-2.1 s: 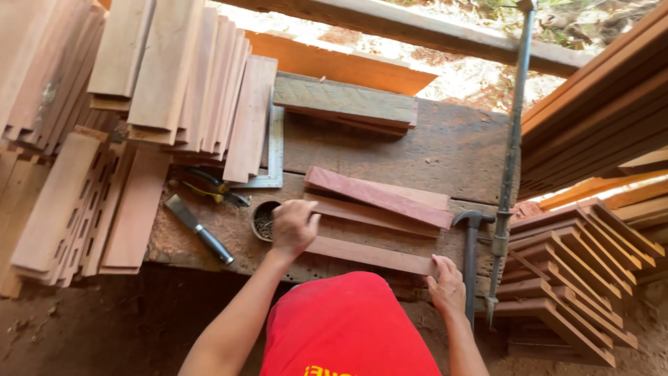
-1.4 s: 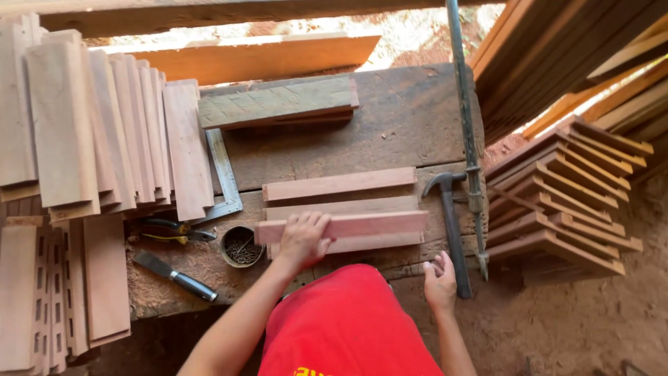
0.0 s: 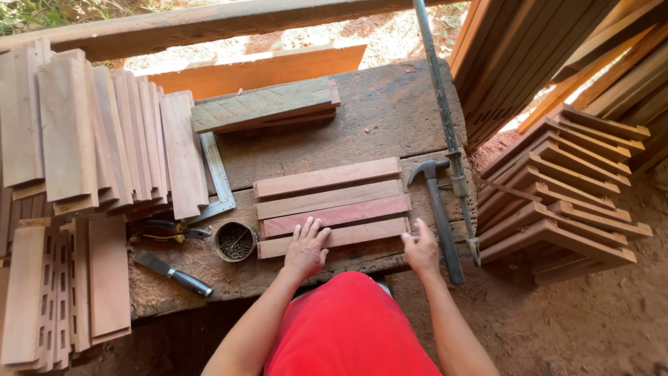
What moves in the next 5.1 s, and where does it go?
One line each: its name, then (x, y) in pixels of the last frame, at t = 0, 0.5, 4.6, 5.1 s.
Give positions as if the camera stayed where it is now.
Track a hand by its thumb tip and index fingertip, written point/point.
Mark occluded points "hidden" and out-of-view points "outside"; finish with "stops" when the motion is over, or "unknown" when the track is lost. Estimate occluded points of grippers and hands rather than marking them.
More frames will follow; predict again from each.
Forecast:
wooden rail with four mortise slots: hidden hidden outside (158, 330)
claw hammer: (438, 213) (432, 202) hidden (395, 119)
left hand: (325, 251)/(327, 228) (321, 248)/(322, 226) outside outside/(142, 338)
right hand: (402, 236)/(416, 219) (436, 249)/(450, 235) unknown

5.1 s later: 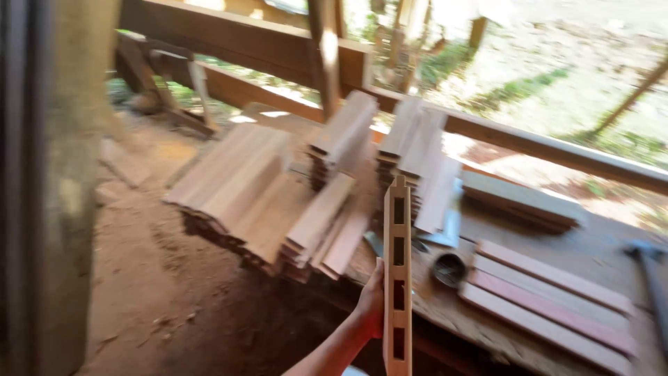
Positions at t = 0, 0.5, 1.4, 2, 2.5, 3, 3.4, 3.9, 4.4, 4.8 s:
pale pink wooden slat: (541, 330) (541, 330) (507, 310) (496, 312) (542, 289) outside outside outside outside outside
wooden rail with four mortise slots: (398, 277) (510, 339) outside (617, 347) (619, 348) (619, 348) (607, 357) (605, 358) (605, 357) (607, 335)
left hand: (377, 260)/(401, 271) (504, 307)/(522, 351) (481, 311)/(495, 293) (471, 315)/(483, 295) (543, 296)/(562, 284) (605, 341)/(643, 326) outside outside outside (600, 356)/(630, 321)

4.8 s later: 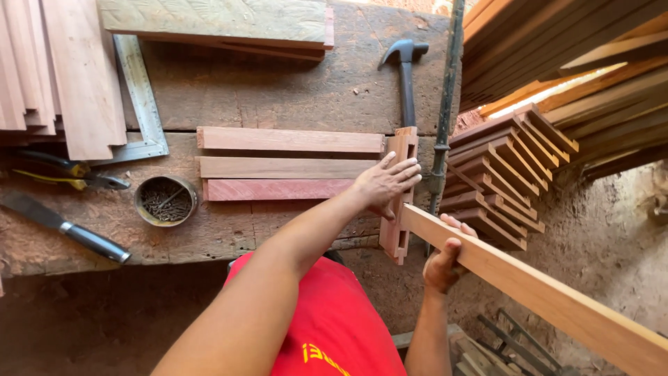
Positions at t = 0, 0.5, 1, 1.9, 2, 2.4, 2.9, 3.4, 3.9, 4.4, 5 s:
pale pink wooden slat: (532, 288) (527, 268) (523, 265) (497, 247) (496, 244) (509, 237) (494, 228) (493, 209) (504, 193) (499, 196) (477, 233)
left hand: (390, 222)/(420, 175) (388, 221)/(418, 176) (385, 228)/(415, 182) (388, 208)/(419, 156) (389, 208)/(420, 156) (389, 208)/(420, 157) (392, 208)/(420, 151) (399, 198)/(413, 135) (397, 197)/(413, 135) (393, 198)/(411, 133) (391, 197)/(412, 135)
right hand: (458, 241)/(468, 226) (459, 232)/(467, 217) (424, 221)/(437, 206) (448, 221)/(461, 202) (443, 217)/(457, 199) (434, 202)/(450, 186) (458, 207)/(470, 187) (446, 186)/(460, 168) (437, 165)/(454, 150) (463, 180)/(474, 159) (434, 207)/(445, 192)

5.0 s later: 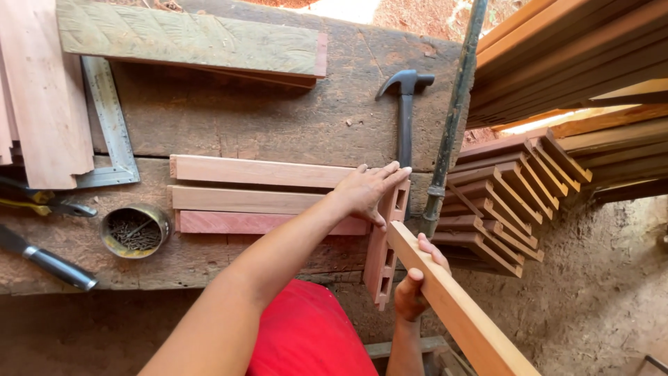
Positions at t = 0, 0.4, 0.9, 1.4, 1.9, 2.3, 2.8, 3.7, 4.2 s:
pale pink wooden slat: (459, 308) (461, 302) (505, 317) (506, 324) (340, 300) (308, 319) (401, 317) (335, 299) (280, 221)
reddish wooden slat: (269, 223) (269, 223) (269, 223) (269, 223) (269, 223) (269, 223) (277, 204) (268, 266) (261, 241)
tan wooden slat: (264, 202) (264, 202) (264, 202) (264, 202) (264, 202) (264, 202) (273, 185) (203, 224) (266, 219)
wooden rail with four mortise slots: (387, 238) (387, 240) (384, 227) (387, 242) (407, 309) stops
left hand: (378, 231)/(407, 167) (377, 234)/(407, 171) (368, 240)/(398, 207) (368, 244)/(401, 209) (307, 375)/(304, 367) (269, 322)/(280, 300) (282, 233)/(292, 183) (283, 293)/(298, 272) (241, 231)/(264, 205)
right hand: (415, 271)/(431, 249) (412, 263)/(427, 240) (429, 264)/(465, 236) (436, 289)/(471, 269) (342, 318)/(344, 296) (304, 320)/(299, 291) (388, 329)/(405, 304) (304, 302)/(310, 288) (343, 324)/(353, 301)

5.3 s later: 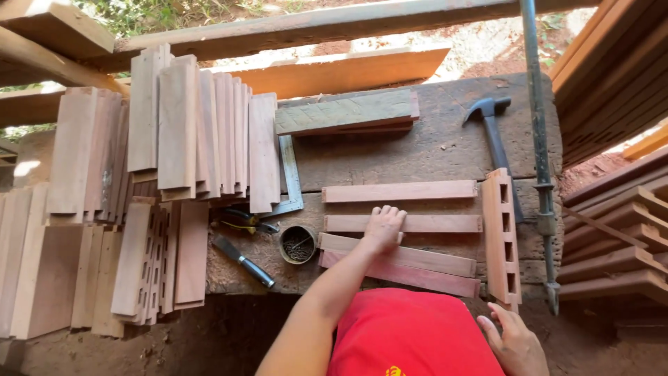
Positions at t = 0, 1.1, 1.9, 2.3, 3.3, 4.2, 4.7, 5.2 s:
pale pink wooden slat: (403, 223) outside outside (659, 232) (603, 228) (409, 175) (398, 223) (396, 222)
wooden rail with four mortise slots: (502, 240) (502, 240) (479, 222) (477, 219) (471, 204) (496, 225) (503, 237) (503, 237)
left hand: (401, 233)/(401, 213) (620, 296)/(650, 230) (498, 241)/(472, 214) (500, 240)/(477, 212) (439, 247)/(432, 212) (424, 150)/(411, 136) (423, 241)/(431, 216) (421, 234)/(427, 209)
right hand: (483, 323)/(493, 307) (520, 257)/(536, 248) (505, 217)/(529, 202) (489, 215)/(510, 194) (522, 210)/(533, 189) (482, 256)/(511, 226) (506, 336)/(522, 322) (496, 334)/(511, 316)

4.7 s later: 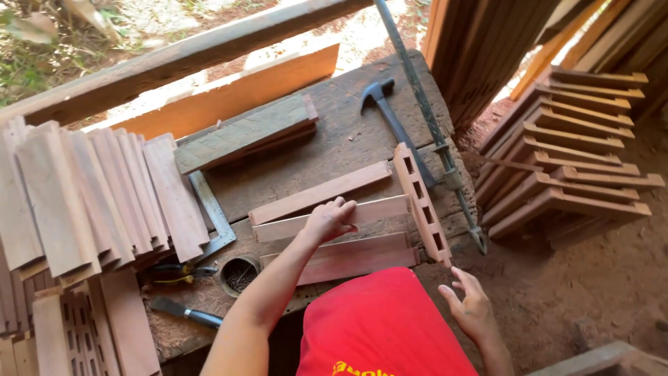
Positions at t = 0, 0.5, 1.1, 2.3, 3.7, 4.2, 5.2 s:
tan wooden slat: (340, 250) (340, 250) (335, 248) (610, 237) (553, 200) (550, 215) (479, 207)
wooden rail with four mortise slots: (422, 205) (422, 205) (422, 205) (422, 205) (412, 195) (403, 191) (417, 199)
left hand: (354, 230)/(353, 205) (352, 223)/(350, 199) (355, 272)/(336, 241) (368, 227)/(362, 216) (424, 245)/(447, 236) (401, 221)/(402, 208) (417, 216)/(422, 201)
right hand: (444, 290)/(454, 271) (435, 291)/(444, 270) (410, 285)/(407, 265) (458, 237)/(481, 214) (413, 205)/(420, 186) (424, 210)/(432, 190) (426, 208)/(439, 192)

